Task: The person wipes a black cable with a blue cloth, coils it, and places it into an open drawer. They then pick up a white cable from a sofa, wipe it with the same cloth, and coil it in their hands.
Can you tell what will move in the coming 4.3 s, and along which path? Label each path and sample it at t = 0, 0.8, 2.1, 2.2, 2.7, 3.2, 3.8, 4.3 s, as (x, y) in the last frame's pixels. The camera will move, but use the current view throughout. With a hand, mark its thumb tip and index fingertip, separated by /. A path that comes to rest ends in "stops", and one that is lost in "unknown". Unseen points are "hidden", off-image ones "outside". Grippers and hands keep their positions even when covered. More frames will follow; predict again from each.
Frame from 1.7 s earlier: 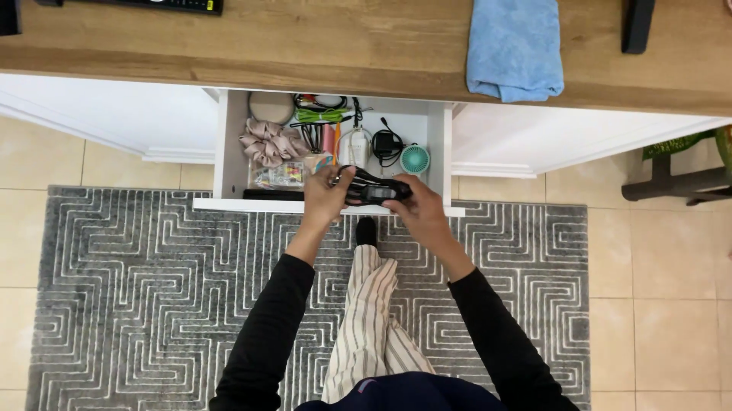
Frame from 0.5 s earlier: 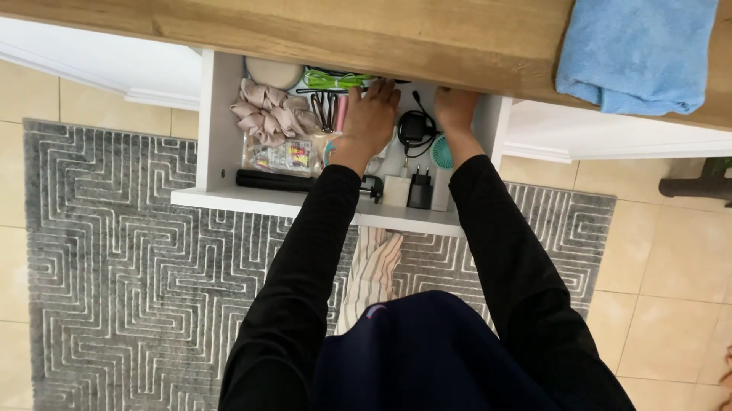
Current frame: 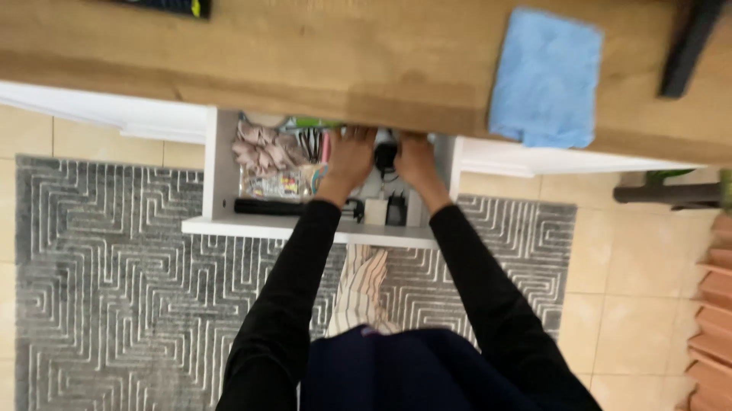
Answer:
blue cloth: (546, 79) (476, 105) outside outside outside outside outside outside
left hand: (369, 151)/(374, 131) (487, 183)/(518, 135) outside outside outside outside outside outside
right hand: (403, 151)/(400, 137) (564, 332)/(563, 320) outside outside outside outside outside outside

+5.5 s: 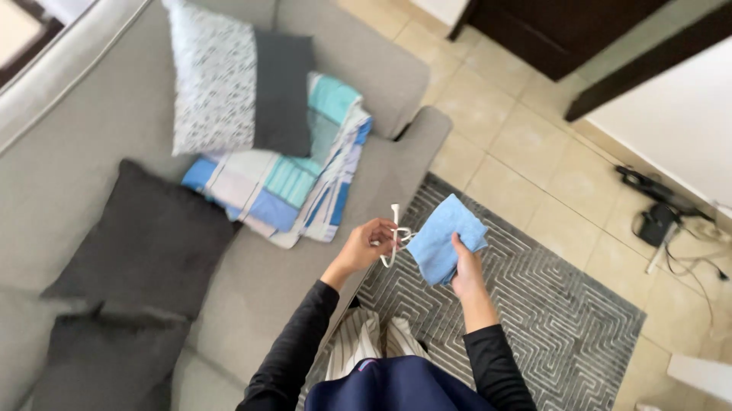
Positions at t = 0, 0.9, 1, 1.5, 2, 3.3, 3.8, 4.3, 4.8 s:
blue cloth: (446, 237) (555, 371) (577, 394) outside outside outside outside outside outside
white cable: (395, 236) (572, 343) (585, 362) outside outside outside outside outside outside
left hand: (392, 242)/(395, 231) (565, 353)/(569, 347) (574, 372)/(578, 368) (654, 393)/(659, 392) outside outside outside outside outside
right hand: (456, 233)/(453, 228) (549, 363)/(558, 359) (568, 382)/(580, 383) outside outside outside outside outside outside

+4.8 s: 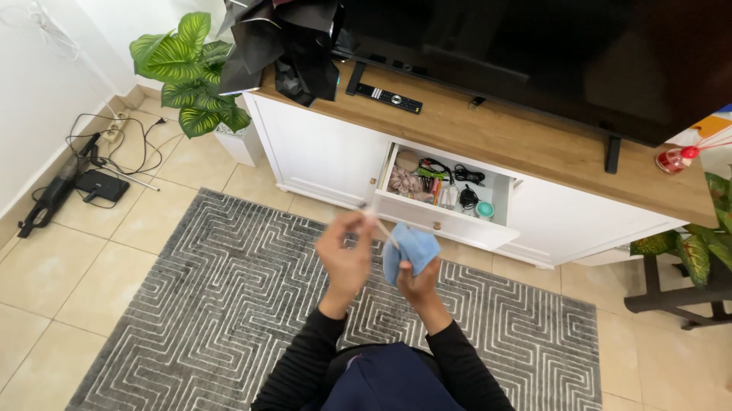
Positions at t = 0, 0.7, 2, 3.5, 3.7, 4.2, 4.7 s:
blue cloth: (411, 249) (417, 243) (399, 264) (414, 252) (419, 256) (459, 263) (427, 266)
white cable: (387, 233) (394, 227) (337, 215) (355, 242) (358, 248) (404, 262) (372, 231)
left hand: (376, 223)/(372, 217) (397, 235)/(403, 228) (305, 197)/(307, 194) (388, 238)/(405, 227) (391, 243)/(410, 237) (382, 237)/(399, 242) (375, 224)/(392, 234)
right hand: (408, 260)/(404, 236) (406, 241)/(407, 238) (376, 283)/(392, 255) (395, 254)/(408, 241) (399, 259)/(404, 251) (474, 258)/(468, 255) (423, 260)/(425, 261)

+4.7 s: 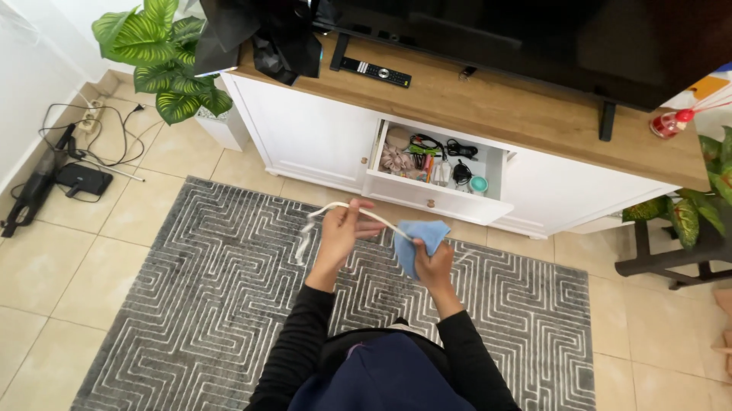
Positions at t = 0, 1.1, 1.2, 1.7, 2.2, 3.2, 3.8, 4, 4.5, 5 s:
blue cloth: (419, 242) (411, 248) (408, 244) (457, 227) (418, 223) (450, 221) (450, 232) (465, 224) (471, 113) (486, 103)
white cable: (360, 211) (367, 214) (368, 217) (351, 207) (372, 212) (392, 213) (394, 201) (388, 198) (377, 165) (385, 153)
left hand: (362, 204)/(380, 212) (356, 206)/(375, 208) (375, 217)/(385, 208) (350, 202)/(360, 201) (368, 209)/(378, 209) (384, 210)/(393, 210) (367, 197)/(375, 196) (360, 187)/(370, 188) (372, 163)/(380, 165) (356, 147)/(366, 149)
right hand: (414, 237)/(416, 237) (418, 236)/(415, 239) (417, 232)/(412, 235) (494, 223)/(477, 213) (445, 223)/(436, 215) (481, 229)/(470, 221) (469, 223)/(457, 231) (487, 211)/(480, 213) (496, 116)/(498, 122) (407, 171)/(395, 152)

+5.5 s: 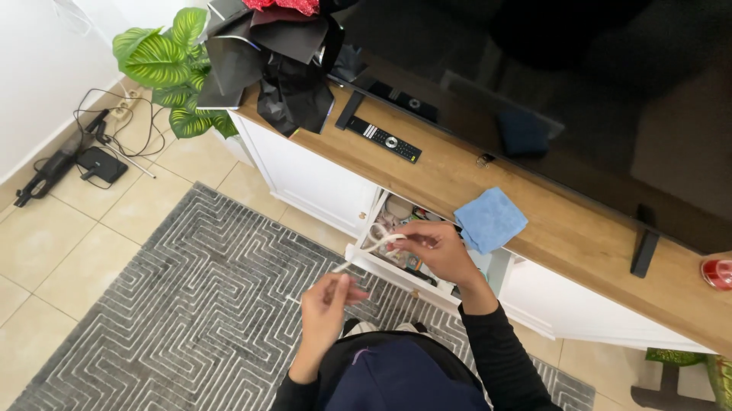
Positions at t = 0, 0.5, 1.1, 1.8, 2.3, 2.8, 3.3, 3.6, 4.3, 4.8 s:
white cable: (375, 243) (364, 243) (365, 244) (277, 246) (358, 251) (359, 252) (365, 259) (372, 255) (377, 233) (368, 224)
left hand: (343, 274)/(354, 276) (356, 257)/(349, 250) (375, 260)/(372, 249) (256, 223)/(257, 212) (348, 263)/(357, 255) (348, 260)/(352, 250) (352, 269)/(356, 260) (358, 273)/(369, 271) (368, 242)/(379, 231) (371, 240)/(366, 224)
right hand: (399, 243)/(392, 236) (377, 244)/(369, 215) (364, 250)/(363, 210) (364, 265)/(365, 258) (384, 241)/(374, 237) (382, 240)/(381, 238) (385, 253)/(385, 250) (391, 254)/(386, 249) (389, 215)/(387, 213) (376, 220)/(375, 215)

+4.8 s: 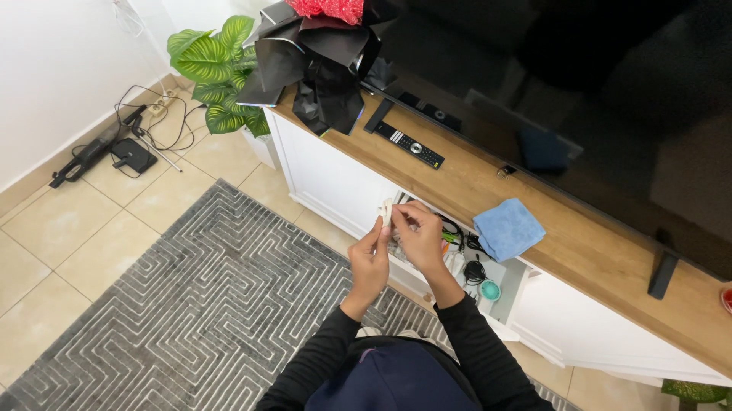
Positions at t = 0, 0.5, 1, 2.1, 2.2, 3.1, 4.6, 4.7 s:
white cable: (385, 215) (380, 224) (331, 220) (389, 218) (389, 220) (383, 232) (381, 207) (379, 206)
left hand: (387, 230)/(383, 216) (376, 223)/(387, 218) (316, 206)/(318, 195) (378, 230)/(378, 217) (380, 233)/(380, 218) (359, 237)/(361, 228) (380, 216)/(380, 205) (380, 216)/(380, 205)
right hand: (393, 211)/(392, 207) (391, 225)/(389, 215) (363, 267)/(358, 246) (407, 218)/(408, 218) (408, 216)/(407, 215) (411, 222)/(412, 218) (388, 211)/(386, 204) (388, 213)/(384, 204)

